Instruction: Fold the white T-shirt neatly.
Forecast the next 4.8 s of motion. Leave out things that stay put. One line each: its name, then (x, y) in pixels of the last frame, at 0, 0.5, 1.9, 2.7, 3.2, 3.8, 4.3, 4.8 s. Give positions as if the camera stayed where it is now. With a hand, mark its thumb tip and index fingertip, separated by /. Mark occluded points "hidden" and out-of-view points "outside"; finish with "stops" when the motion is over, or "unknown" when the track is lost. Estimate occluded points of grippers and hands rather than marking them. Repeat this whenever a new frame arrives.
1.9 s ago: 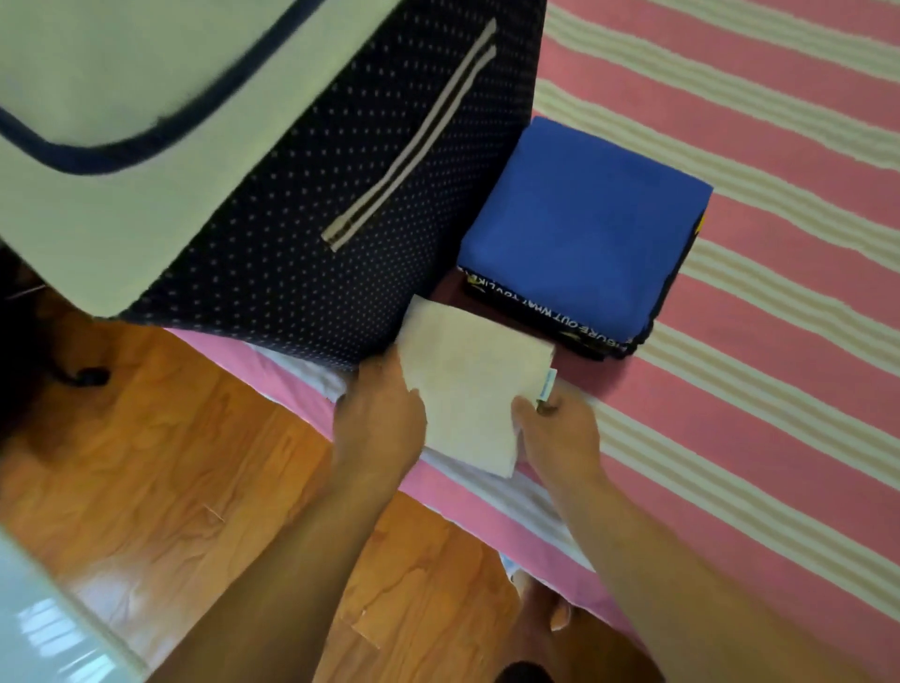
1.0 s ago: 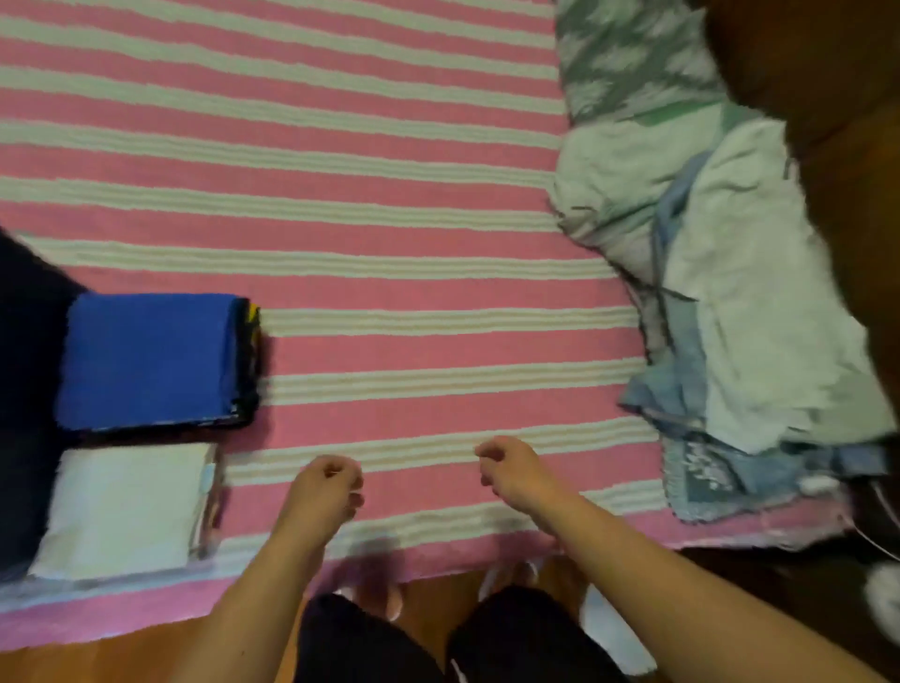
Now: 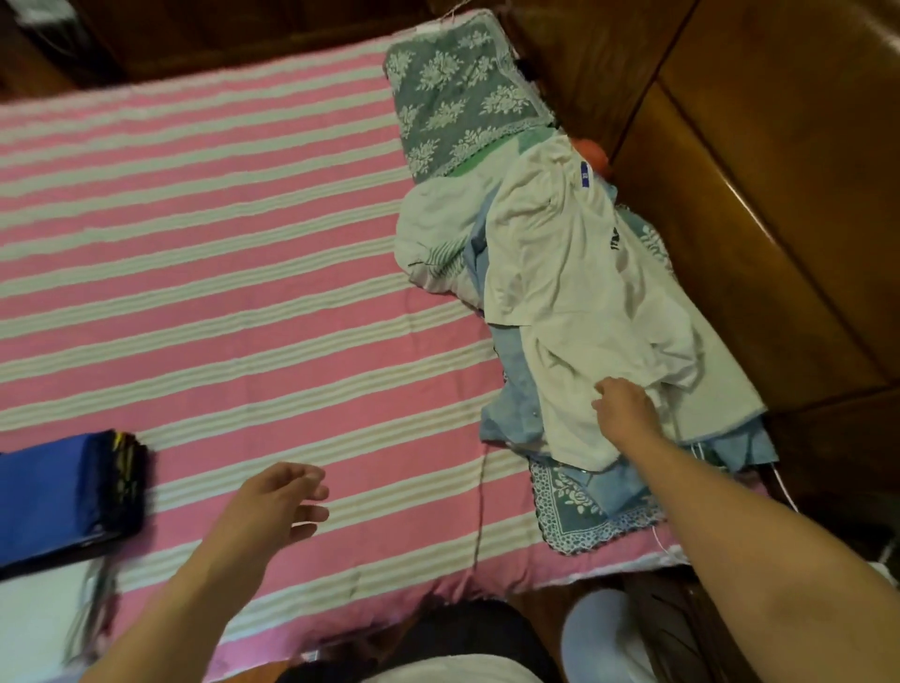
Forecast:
white T-shirt with dark lettering: (591, 317) (475, 374) (205, 330) (216, 505) (150, 645) (161, 670) (162, 682) (180, 592)
left hand: (310, 484)/(323, 481) (401, 512)/(384, 441) outside outside outside outside outside outside
right hand: (602, 401)/(605, 391) (306, 444)/(266, 444) unknown

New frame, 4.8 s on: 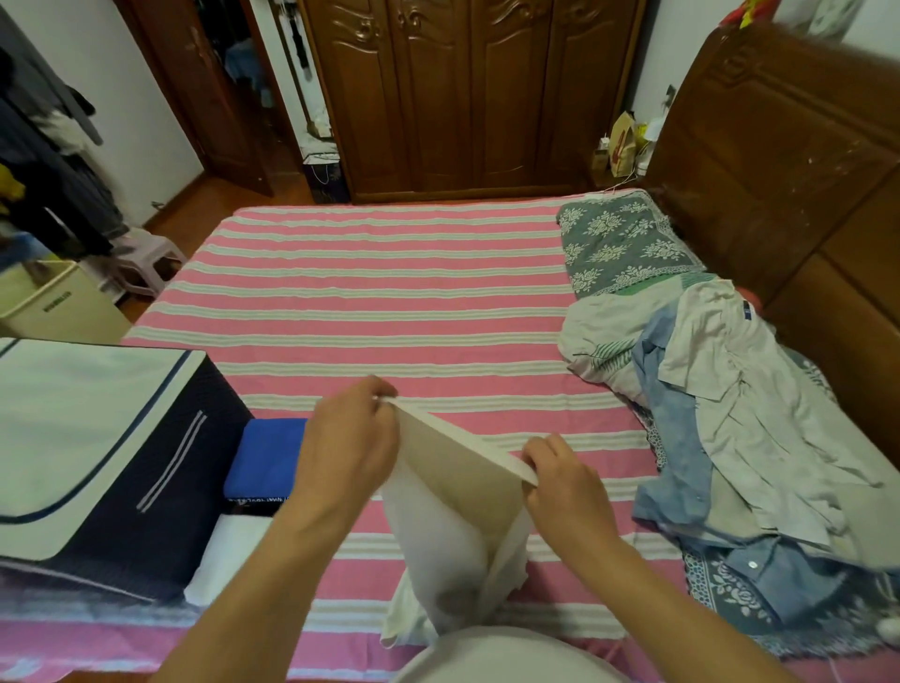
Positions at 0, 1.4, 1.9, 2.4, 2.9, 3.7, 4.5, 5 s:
white T-shirt with dark lettering: (453, 521) (291, 564) (351, 509) (451, 573) (417, 410) (467, 350) (472, 487) (487, 483)
left hand: (372, 404)/(395, 389) (169, 485)/(195, 486) (111, 420)/(134, 396) (231, 660)/(248, 644) (200, 268)/(208, 248) (270, 442)/(289, 427) (328, 632)/(336, 626) (460, 456)/(462, 455)
right hand: (531, 480)/(521, 467) (290, 498)/(286, 497) (502, 466)/(496, 469) (651, 586)/(629, 564) (632, 259)/(626, 245) (674, 424)/(656, 402) (642, 636)/(628, 621) (600, 445)/(603, 445)

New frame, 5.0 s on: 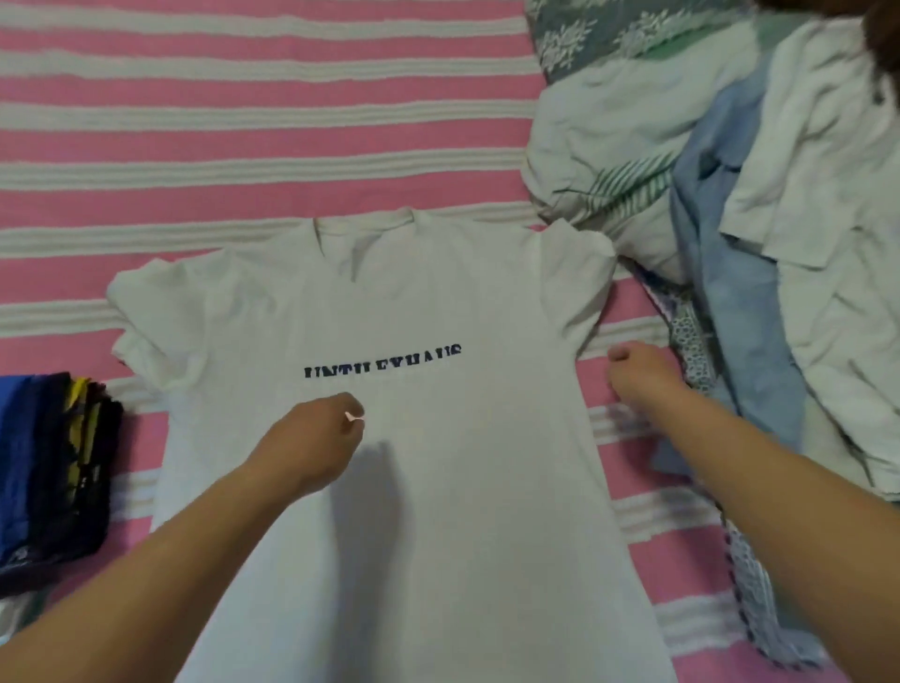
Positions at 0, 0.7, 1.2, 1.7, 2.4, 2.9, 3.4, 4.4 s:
white T-shirt with dark lettering: (415, 458) (427, 378) (421, 392) (448, 365) (463, 367) (422, 401) (422, 411) (362, 486)
left hand: (359, 417)/(362, 408) (402, 309)/(407, 319) (413, 300)/(408, 312) (462, 259)/(477, 260) (478, 277)/(481, 246) (394, 279)/(409, 299) (436, 266)/(437, 271) (301, 326)/(304, 324)
right hand: (611, 362)/(609, 357) (495, 366)/(501, 322) (472, 334)/(486, 331) (511, 354)/(509, 320) (613, 312)/(620, 321) (549, 372)/(547, 359) (511, 365)/(512, 371) outside

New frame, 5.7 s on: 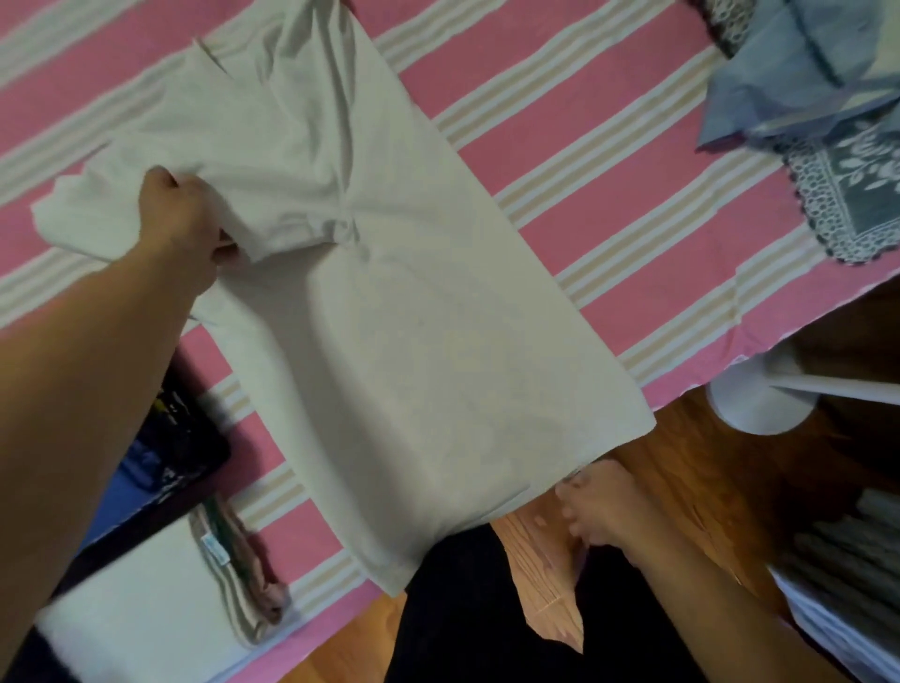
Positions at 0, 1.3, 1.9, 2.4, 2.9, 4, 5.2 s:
white T-shirt with dark lettering: (394, 317) (341, 219) (354, 216) (345, 210) (316, 220) (393, 269) (416, 262)
left hand: (189, 180)/(203, 176) (265, 55)/(262, 56) (303, 63)/(299, 50) (328, 99)/(320, 66) (248, 111)/(211, 73) (367, 299)/(323, 246) (605, 446)/(581, 440)
right hand: (556, 490)/(561, 504) (384, 140)/(388, 149) (416, 175)/(417, 177) (388, 119)/(384, 82) (328, 108)/(331, 59) (373, 120)/(374, 160) outside

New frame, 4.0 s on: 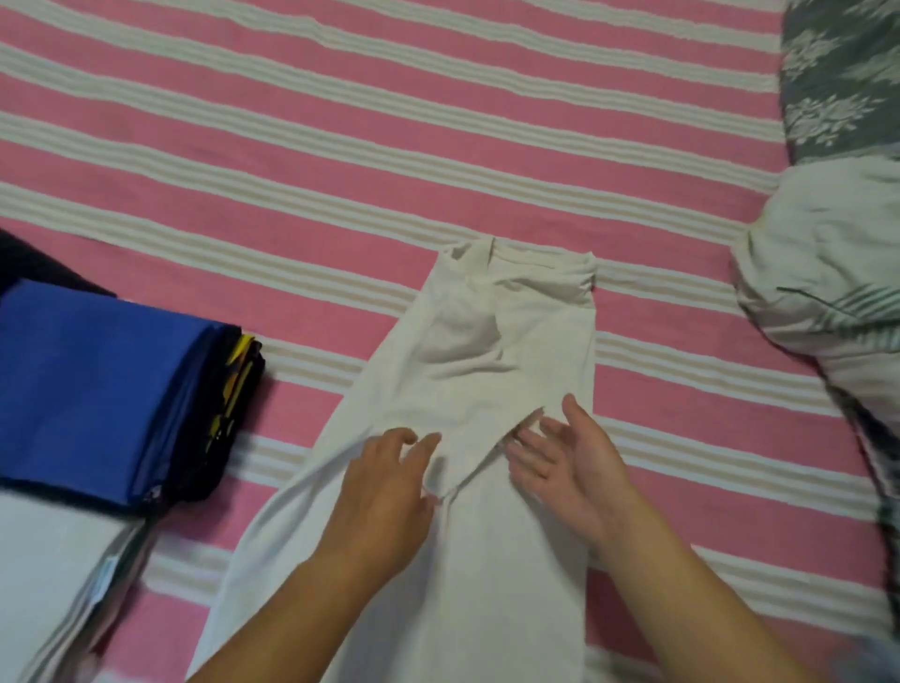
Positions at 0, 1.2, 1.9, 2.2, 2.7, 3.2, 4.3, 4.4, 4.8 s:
white T-shirt with dark lettering: (464, 493) (489, 513) (497, 480) (494, 471) (513, 437) (496, 418) (509, 430) stops
left hand: (424, 503)/(435, 436) outside outside outside (513, 386)/(499, 345) (527, 292)/(525, 255) (493, 316)/(497, 312) (489, 321)/(494, 309) (482, 301)/(477, 276)
right hand: (554, 399)/(528, 419) (637, 281)/(654, 264) unknown

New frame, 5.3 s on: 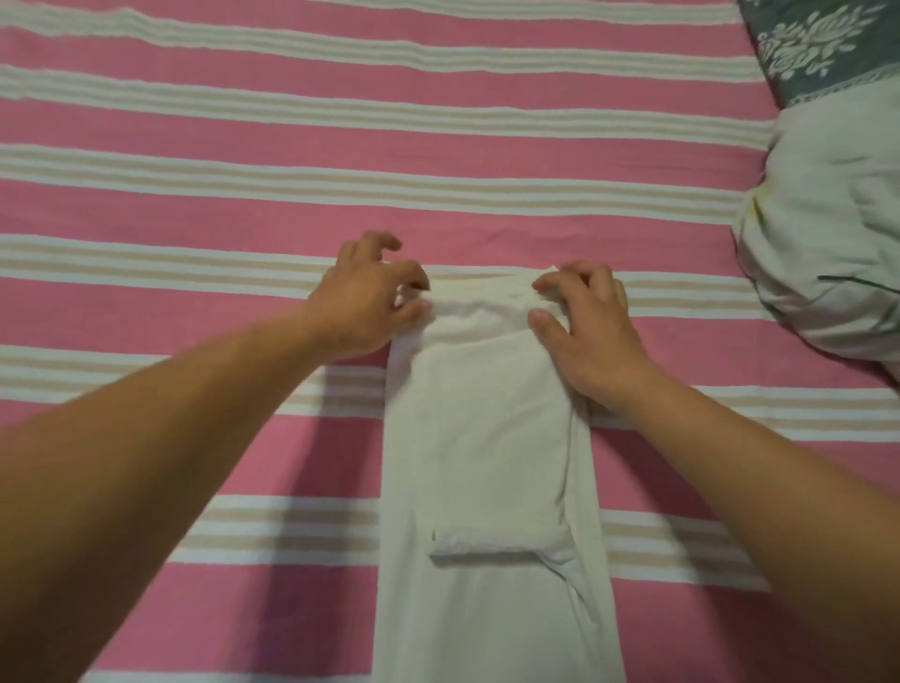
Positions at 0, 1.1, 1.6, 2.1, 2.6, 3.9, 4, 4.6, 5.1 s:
white T-shirt with dark lettering: (489, 500) (495, 681) outside outside outside outside outside outside outside
left hand: (423, 303)/(420, 285) outside/(390, 678) outside/(369, 676) (467, 565)/(459, 490) outside outside outside outside outside
right hand: (534, 308)/(533, 284) outside/(616, 664) (660, 680)/(634, 672) (524, 551)/(536, 469) outside outside outside outside outside

